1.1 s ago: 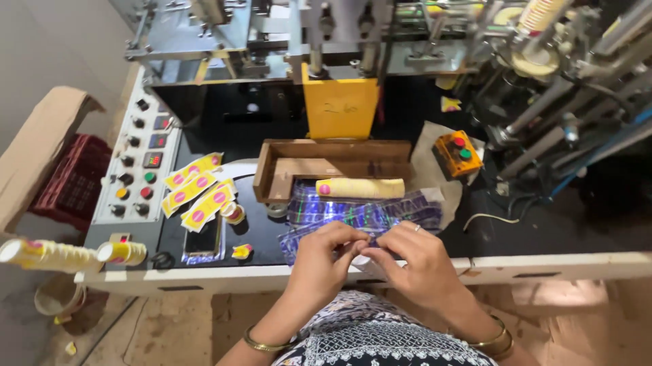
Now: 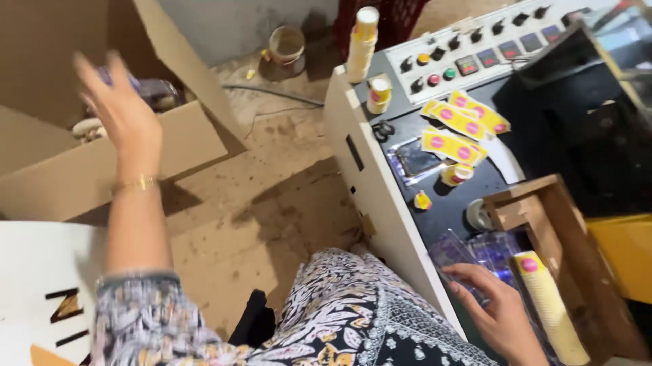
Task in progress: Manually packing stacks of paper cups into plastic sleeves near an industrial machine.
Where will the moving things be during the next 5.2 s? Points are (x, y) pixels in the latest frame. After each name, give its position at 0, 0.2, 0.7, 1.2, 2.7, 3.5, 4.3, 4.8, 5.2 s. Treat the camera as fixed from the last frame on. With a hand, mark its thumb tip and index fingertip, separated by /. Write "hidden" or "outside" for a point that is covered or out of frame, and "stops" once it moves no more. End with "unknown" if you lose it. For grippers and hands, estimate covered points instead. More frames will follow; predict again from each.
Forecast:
plastic-wrapped pack of cups: (114, 79) (85, 74) hidden hidden hidden hidden hidden hidden hidden
long stack of yellow paper cups: (550, 307) (550, 307) (550, 307) (580, 290) (589, 228) stops
short stack of yellow paper cups: hidden hidden hidden hidden hidden hidden hidden outside (635, 317)
clear purple-printed plastic sleeve: (479, 290) (479, 290) (508, 304) stops
left hand: (128, 91)/(117, 60) (210, 96)/(194, 73) (526, 250)/(558, 253) (578, 251)/(604, 251) (537, 197)/(556, 161) unknown
right hand: (451, 289)/(450, 272) (450, 281)/(451, 260) outside (583, 338)/(587, 342) (488, 230)/(550, 223) outside outside outside (626, 343)/(645, 346)

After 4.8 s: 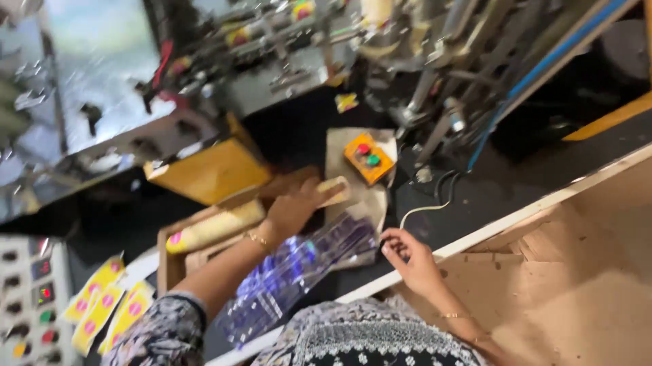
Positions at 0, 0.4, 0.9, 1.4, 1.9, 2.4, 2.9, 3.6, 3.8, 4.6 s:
short stack of yellow paper cups: (330, 191) (294, 190) (279, 194) (287, 194) (304, 226) (291, 229) stops
clear purple-printed plastic sleeve: (295, 280) (295, 280) (295, 280) (295, 280) (295, 280) (296, 271) (294, 271) (292, 235) (348, 232) (308, 238)
left hand: (312, 200)/(343, 181) (290, 198)/(297, 175) (253, 216)/(250, 198) (274, 213)/(262, 190) (267, 276)/(264, 267) (259, 313)/(263, 297) (240, 299)/(242, 289) (190, 306)/(187, 285) (197, 286)/(202, 270) (231, 293)/(230, 279)
right hand: (383, 249)/(382, 237) (315, 197)/(316, 184) (289, 205)/(281, 179) (287, 210)/(281, 187) (306, 240)/(303, 214) (304, 268)/(300, 254) (307, 264)/(300, 255) (367, 177)/(370, 168) (449, 155)/(430, 146) (330, 231)/(351, 241)

